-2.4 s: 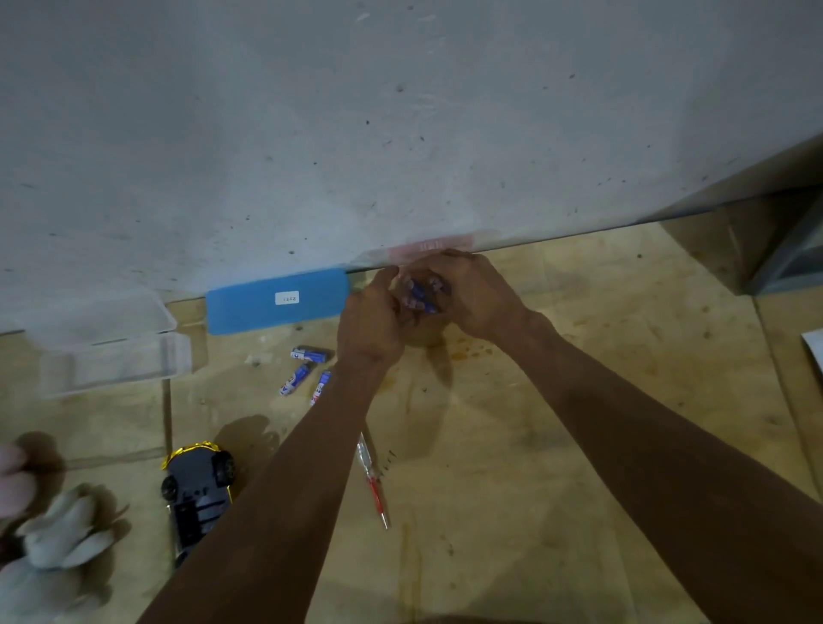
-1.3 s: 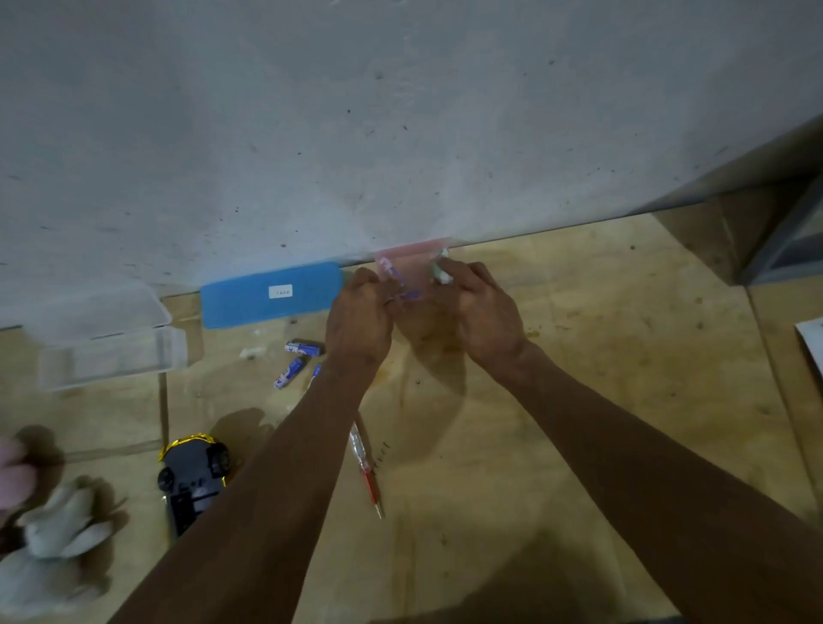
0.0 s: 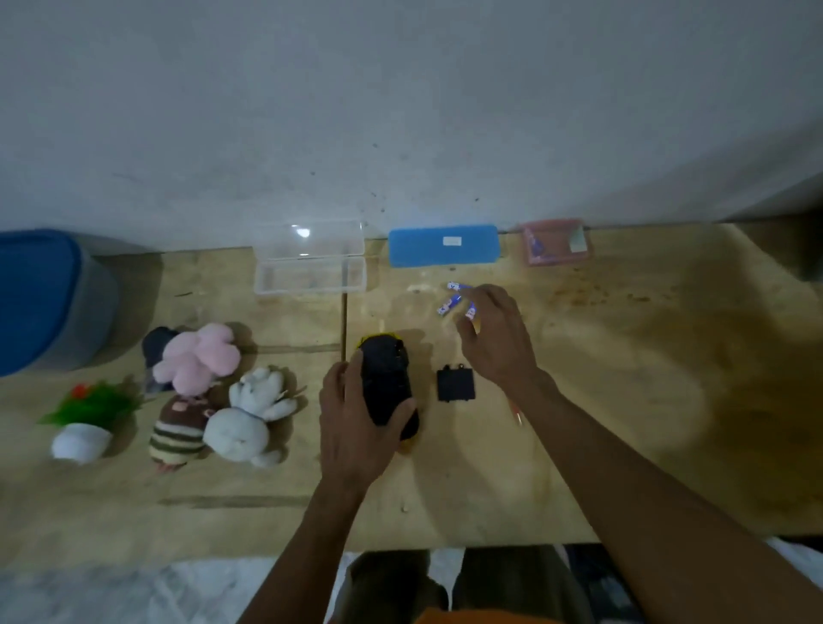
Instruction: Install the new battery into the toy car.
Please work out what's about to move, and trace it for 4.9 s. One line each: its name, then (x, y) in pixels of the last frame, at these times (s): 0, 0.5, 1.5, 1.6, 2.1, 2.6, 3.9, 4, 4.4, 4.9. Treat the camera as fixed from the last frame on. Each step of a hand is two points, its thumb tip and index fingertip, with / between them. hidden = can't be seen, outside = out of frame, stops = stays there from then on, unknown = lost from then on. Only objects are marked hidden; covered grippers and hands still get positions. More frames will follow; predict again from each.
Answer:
yellow toy car with black underside: (387, 386) (386, 380) (386, 381) (386, 381) (381, 379) (311, 402) (302, 392) (302, 392) (298, 395) (294, 398)
blue AA battery: (457, 287) (450, 291) (462, 287) (464, 287) (450, 326) (385, 314) (316, 355) (312, 355) (296, 363) (292, 375)
blue AA battery: (449, 305) (441, 308) hidden hidden (457, 367) (401, 381) (379, 353) (375, 353) (361, 352) (399, 339)
blue AA battery: (471, 311) hidden hidden (465, 324) (465, 410) (410, 446) hidden hidden hidden (423, 386)
left hand: (411, 402)/(358, 353) (431, 409)/(360, 347) (434, 427)/(358, 345) (431, 426)/(358, 343) (430, 438)/(362, 328) (388, 472)/(288, 340) (373, 462)/(270, 311) (368, 461)/(267, 314) (359, 479)/(275, 311) (355, 479)/(277, 319)
right hand: (462, 319)/(461, 295) (430, 314)/(436, 299) (439, 259)/(446, 281) (471, 257)/(447, 279) (448, 329)/(427, 341) (375, 330)/(366, 306) (308, 358)/(329, 344) (302, 359)/(325, 343) (299, 362)/(319, 358) (368, 306)/(360, 323)

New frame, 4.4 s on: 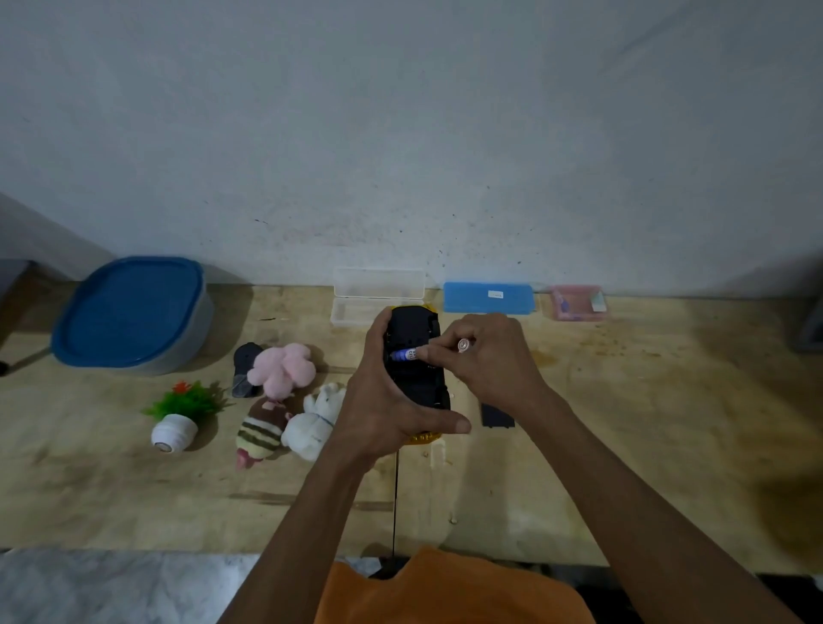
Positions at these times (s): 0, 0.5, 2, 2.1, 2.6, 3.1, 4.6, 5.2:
yellow toy car with black underside: (417, 373) (411, 377) (416, 395) (414, 396) (412, 392) (395, 392) (403, 395) (400, 398)
blue AA battery: (409, 354) (407, 361) hidden hidden hidden (391, 373) (400, 377) (396, 382)
blue AA battery: (464, 345) (486, 343) (399, 380) (399, 379) (399, 375) (392, 385) (397, 392) (395, 393)
blue AA battery: hidden (505, 378) hidden hidden hidden (476, 367) hidden (416, 387)
left hand: (464, 434)/(404, 312) (461, 434)/(400, 319) (443, 441)/(407, 337) (443, 441)/(408, 336) (436, 436)/(406, 333) (422, 432)/(388, 336) (426, 444)/(399, 339) (423, 450)/(394, 342)
right hand: (419, 349)/(431, 349) (467, 315)/(456, 330) (400, 389)/(388, 368) (397, 389)/(386, 378) (401, 388)/(390, 383) (461, 335)/(445, 325) (402, 399)/(404, 378) (403, 386)/(408, 381)

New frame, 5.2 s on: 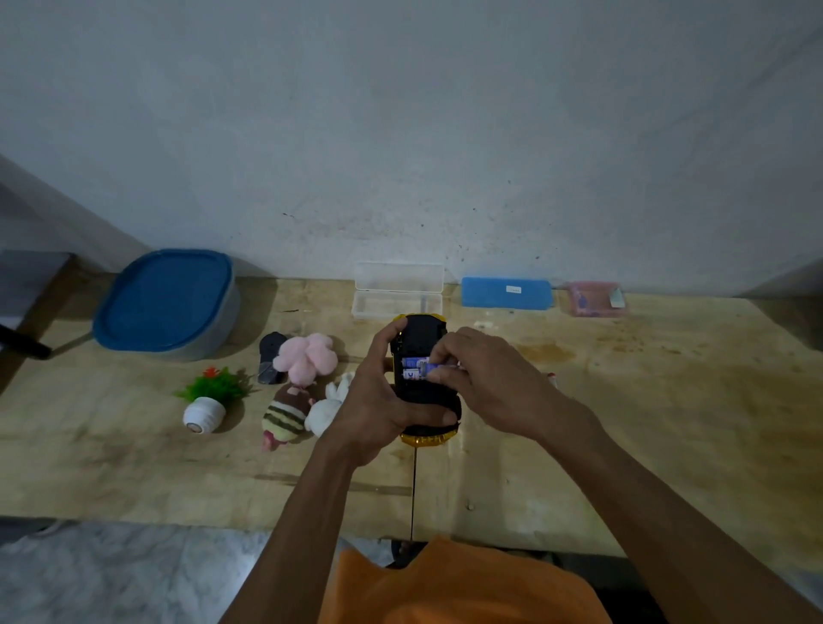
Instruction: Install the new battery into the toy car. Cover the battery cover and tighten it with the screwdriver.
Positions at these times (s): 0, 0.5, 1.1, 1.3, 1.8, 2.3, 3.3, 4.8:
yellow toy car with black underside: (424, 378) (426, 377) (421, 388) (426, 388) (427, 382) (431, 386) (462, 405) (438, 400)
blue AA battery: (420, 363) (422, 361) (417, 370) (423, 371) (423, 366) (426, 371) (459, 394) hidden
blue AA battery: (419, 373) (420, 371) (417, 382) (422, 383) (422, 379) (429, 382) (461, 403) hidden
blue AA battery: (440, 368) (431, 380) (418, 393) (422, 395) (425, 391) (429, 394) (462, 410) hidden
black battery cover: hidden hidden hidden hidden hidden hidden (516, 396) (436, 390)
left hand: (446, 428)/(419, 325) (445, 423)/(420, 326) (442, 433)/(414, 334) (448, 437)/(419, 333) (448, 433)/(421, 328) (452, 434)/(427, 335) (484, 435)/(452, 372) (463, 454)/(430, 346)
right hand: (428, 367)/(432, 362) (435, 379)/(440, 364) (430, 392)/(443, 383) (429, 400)/(455, 382) (423, 377)/(454, 359) (425, 373)/(457, 366) (506, 410)/(514, 390) (446, 370)/(445, 362)

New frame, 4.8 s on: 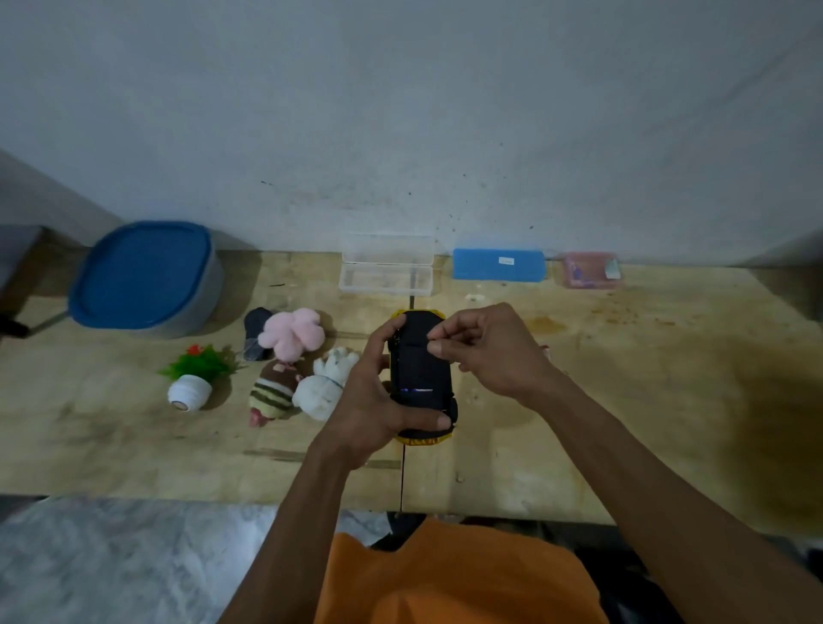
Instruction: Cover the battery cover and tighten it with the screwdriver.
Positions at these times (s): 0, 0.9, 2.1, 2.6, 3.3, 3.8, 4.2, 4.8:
yellow toy car with black underside: (422, 377) (420, 375) (429, 364) (473, 367) (484, 366) (456, 380) (443, 384) (442, 376)
black battery cover: (419, 368) (418, 368) (429, 361) (475, 364) (486, 362) (458, 375) (446, 378) (445, 369)
red and clear screwdriver: (545, 351) (545, 351) (545, 351) (545, 351) (549, 343) (526, 299) (487, 316) (484, 310)
left hand: (447, 432)/(414, 322) (446, 429)/(415, 321) (429, 350)/(418, 309) (478, 352)/(464, 317) (488, 353)/(474, 316) (459, 366)/(445, 320) (445, 369)/(428, 320) (446, 361)/(429, 312)
right hand: (431, 346)/(430, 338) (428, 347)/(428, 337) (446, 346)/(447, 325) (549, 345)/(552, 332) (549, 349)/(544, 331) (547, 278)/(557, 253) (502, 295)/(507, 265) (499, 291)/(505, 261)

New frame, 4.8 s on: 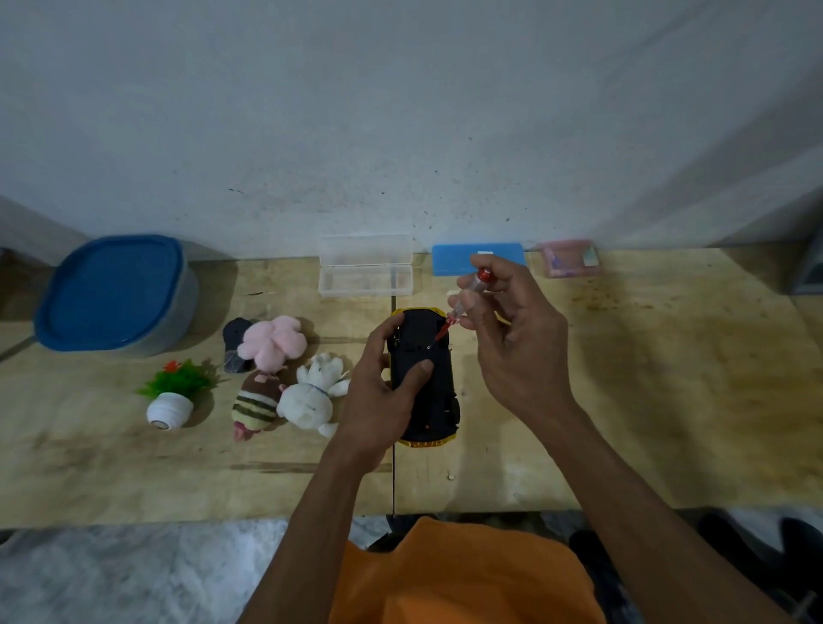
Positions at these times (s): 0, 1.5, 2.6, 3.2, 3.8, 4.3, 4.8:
yellow toy car with black underside: (423, 377) (429, 386) (428, 391) (421, 394) (416, 398) (416, 404) (432, 410)
black battery cover: (426, 371) (431, 379) (429, 384) (422, 387) (417, 392) (417, 397) (433, 405)
red and clear screwdriver: (458, 309) (464, 370) (435, 369) (433, 379) (400, 413) (415, 398) (449, 369)
left hand: (426, 362)/(406, 313) (433, 372)/(411, 322) (432, 377)/(411, 328) (426, 378)/(404, 330) (420, 380)/(401, 331) (420, 390)/(381, 332) (433, 397)/(413, 346)
right hand: (472, 289)/(476, 258) (451, 299)/(450, 258) (435, 305)/(437, 264) (443, 306)/(447, 262) (435, 317)/(441, 267) (446, 314)/(463, 266) (473, 315)/(493, 274)

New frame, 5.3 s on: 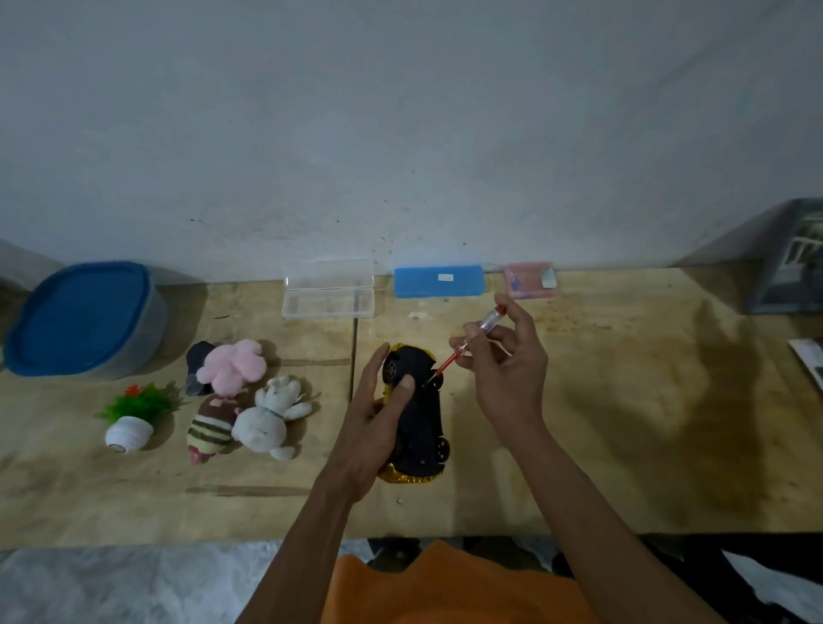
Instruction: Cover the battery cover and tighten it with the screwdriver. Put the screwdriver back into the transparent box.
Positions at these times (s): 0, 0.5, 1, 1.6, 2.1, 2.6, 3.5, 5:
yellow toy car with black underside: (414, 413) (412, 385) (409, 394) (416, 393) (408, 402) stops
red and clear screwdriver: (467, 344) (505, 340) (509, 351) (504, 341) (391, 306) (310, 281) (318, 292) hidden
left hand: (411, 381)/(392, 342) (436, 361)/(398, 331) (425, 388)/(413, 347) (442, 378)/(411, 356) (342, 354)/(314, 332) (303, 307)/(282, 288) (298, 304)/(289, 296) (294, 303)/(297, 290)
right hand: (474, 324)/(496, 296) (512, 323)/(528, 294) (513, 331)/(526, 305) (508, 323)/(519, 295) (388, 290)/(399, 274) (308, 283)/(307, 277) (335, 279)/(335, 253) (356, 312)/(345, 296)

